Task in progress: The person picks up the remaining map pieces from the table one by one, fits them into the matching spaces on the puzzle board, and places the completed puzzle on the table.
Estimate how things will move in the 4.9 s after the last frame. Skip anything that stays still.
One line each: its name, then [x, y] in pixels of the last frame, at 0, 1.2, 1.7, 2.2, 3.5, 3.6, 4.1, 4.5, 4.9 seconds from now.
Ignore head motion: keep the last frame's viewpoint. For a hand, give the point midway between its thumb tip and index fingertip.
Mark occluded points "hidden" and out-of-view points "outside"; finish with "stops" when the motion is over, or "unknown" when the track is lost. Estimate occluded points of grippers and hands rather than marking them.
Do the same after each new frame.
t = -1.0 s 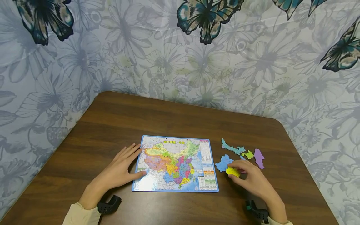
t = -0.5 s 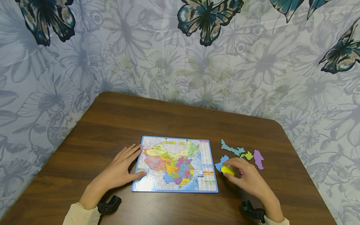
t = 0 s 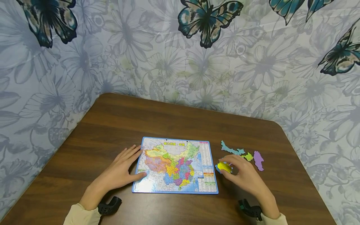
yellow map puzzle piece: [224, 167] [213, 158] [207, 156] [202, 155] [189, 156] [188, 156] [184, 157] [179, 158] [175, 158]
right hand: [221, 168] [209, 160] [204, 159] [198, 158] [185, 159] [184, 159] [179, 160] [175, 161] [171, 160]

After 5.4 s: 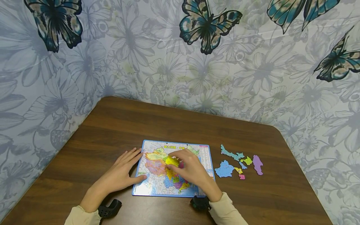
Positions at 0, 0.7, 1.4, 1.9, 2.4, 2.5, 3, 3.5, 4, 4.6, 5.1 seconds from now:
yellow map puzzle piece: [172, 162] [168, 164] stops
right hand: [167, 163] [162, 166] [161, 167] [160, 166] [160, 166] [160, 166] [160, 166] [161, 166] [164, 168] stops

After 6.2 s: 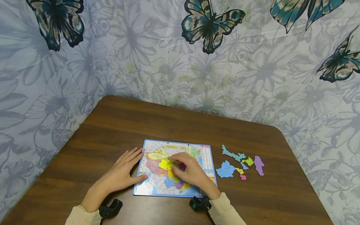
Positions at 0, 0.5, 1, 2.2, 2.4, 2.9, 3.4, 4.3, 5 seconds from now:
right hand: [169, 165] [185, 169] [189, 176] [189, 176] [188, 175] [189, 176] [189, 176] [189, 176] [197, 171]

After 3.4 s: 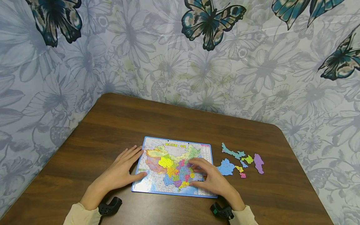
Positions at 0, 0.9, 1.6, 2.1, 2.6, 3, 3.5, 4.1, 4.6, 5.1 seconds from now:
right hand: [188, 174] [188, 175] [196, 169] [205, 164] [218, 157] [229, 154] [234, 153] [232, 154] stops

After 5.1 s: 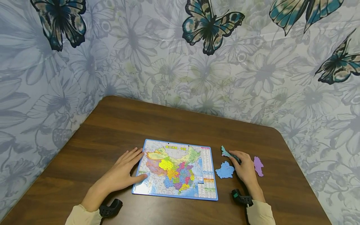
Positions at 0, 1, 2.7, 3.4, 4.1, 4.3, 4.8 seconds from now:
long teal map puzzle piece: [232, 156] [227, 151] [199, 153] [191, 153] [184, 158] [183, 159] [180, 160]
right hand: [230, 156] [226, 152] [199, 153] [192, 154] [185, 159] [184, 160] [183, 161]

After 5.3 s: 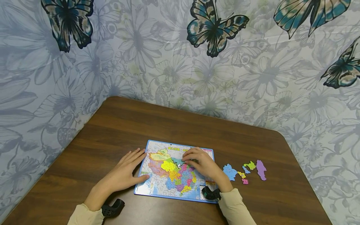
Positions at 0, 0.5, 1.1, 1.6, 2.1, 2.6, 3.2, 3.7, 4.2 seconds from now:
right hand: [183, 163] [183, 164] [176, 166] [176, 166] [173, 172] stops

